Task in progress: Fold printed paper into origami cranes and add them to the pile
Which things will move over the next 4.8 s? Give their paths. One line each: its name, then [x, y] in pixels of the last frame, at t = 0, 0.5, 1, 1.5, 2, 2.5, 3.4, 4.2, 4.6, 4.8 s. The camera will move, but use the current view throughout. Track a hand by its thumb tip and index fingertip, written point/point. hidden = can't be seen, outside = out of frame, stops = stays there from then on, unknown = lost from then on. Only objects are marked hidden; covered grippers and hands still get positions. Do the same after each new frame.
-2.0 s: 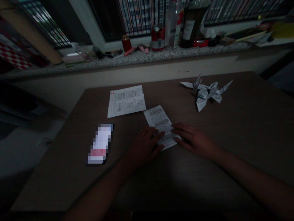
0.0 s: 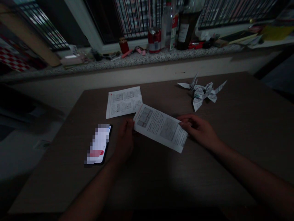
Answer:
left hand: [133, 119]/[135, 124] [155, 138]/[159, 129] [161, 147]/[164, 138] [157, 141]/[159, 130] [158, 141]/[157, 129] [155, 140]/[157, 131] [156, 140]/[158, 132] [163, 154]/[168, 145] stops
right hand: [180, 123]/[177, 121] [178, 125]/[176, 123] [176, 131]/[170, 126] [175, 142]/[166, 136] [176, 140]/[167, 133] [178, 139]/[170, 134] [181, 137]/[174, 134] [171, 124]/[171, 124] [168, 123]/[169, 122] [167, 123]/[168, 122]

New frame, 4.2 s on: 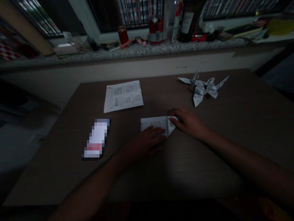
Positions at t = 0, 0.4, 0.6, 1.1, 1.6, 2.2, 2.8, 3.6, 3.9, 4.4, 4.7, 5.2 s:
left hand: [162, 149]/[167, 140] [162, 150]/[166, 142] [162, 149]/[166, 141] [162, 148]/[169, 136] [162, 148]/[169, 137] [162, 148]/[167, 137] [162, 148]/[167, 137] [161, 148]/[168, 139] [160, 148]/[166, 137] [161, 147]/[166, 135] stops

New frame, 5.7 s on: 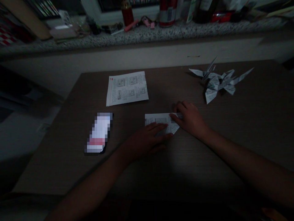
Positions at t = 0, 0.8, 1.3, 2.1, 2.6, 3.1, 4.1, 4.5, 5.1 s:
left hand: [165, 147]/[172, 136] [164, 151]/[173, 139] [164, 151]/[172, 139] [167, 150]/[174, 135] [166, 150]/[174, 135] [168, 150]/[174, 135] [167, 140]/[170, 125] [168, 141]/[172, 128] [168, 143]/[173, 132]

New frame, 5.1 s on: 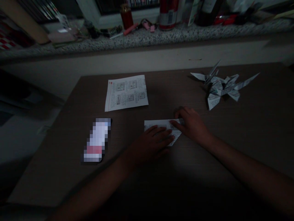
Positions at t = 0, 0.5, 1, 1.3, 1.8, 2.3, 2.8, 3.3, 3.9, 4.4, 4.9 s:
left hand: [169, 151]/[174, 140] [165, 145]/[174, 138] [159, 140]/[173, 136] [160, 145]/[173, 141] [164, 145]/[174, 141] [164, 149]/[174, 144] [166, 153]/[173, 145] [167, 154]/[173, 145] [168, 155]/[175, 145] [169, 156]/[174, 146] [169, 158]/[174, 146]
right hand: [172, 121]/[176, 119] [172, 121]/[176, 119] [172, 121]/[175, 118] [172, 121]/[175, 119] [175, 136]/[168, 122] [176, 138]/[167, 125] [174, 139]/[167, 124] [180, 132]/[176, 114] [175, 152]/[169, 130] [176, 149]/[171, 128] [186, 126]/[182, 108]

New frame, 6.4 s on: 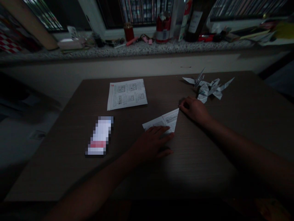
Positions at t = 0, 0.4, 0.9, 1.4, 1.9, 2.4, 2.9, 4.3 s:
folded printed paper: [163, 123] [163, 122] [156, 122] [155, 122] [154, 122] [155, 122] [157, 123] [160, 127]
left hand: [172, 153]/[174, 136] [171, 149]/[173, 136] [167, 140]/[168, 128] [165, 138]/[168, 125] [165, 139]/[168, 124] [165, 138]/[168, 125] [167, 141]/[167, 126] [164, 140]/[166, 128]
right hand: [180, 105]/[181, 107] [182, 117]/[179, 115] [183, 128]/[176, 121] [181, 134]/[175, 122] [181, 134]/[175, 122] [179, 132]/[173, 121] [179, 134]/[171, 121] [172, 135]/[164, 123]

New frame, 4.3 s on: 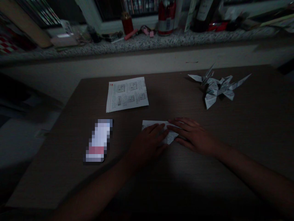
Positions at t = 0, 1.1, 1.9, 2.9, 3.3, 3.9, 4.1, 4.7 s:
right hand: [176, 139]/[167, 127] [179, 139]/[180, 141] [174, 142]/[176, 142] [181, 126]/[183, 128] [184, 119]/[186, 121] [187, 116]/[186, 116] [183, 139]/[174, 129] [185, 143]/[174, 131]

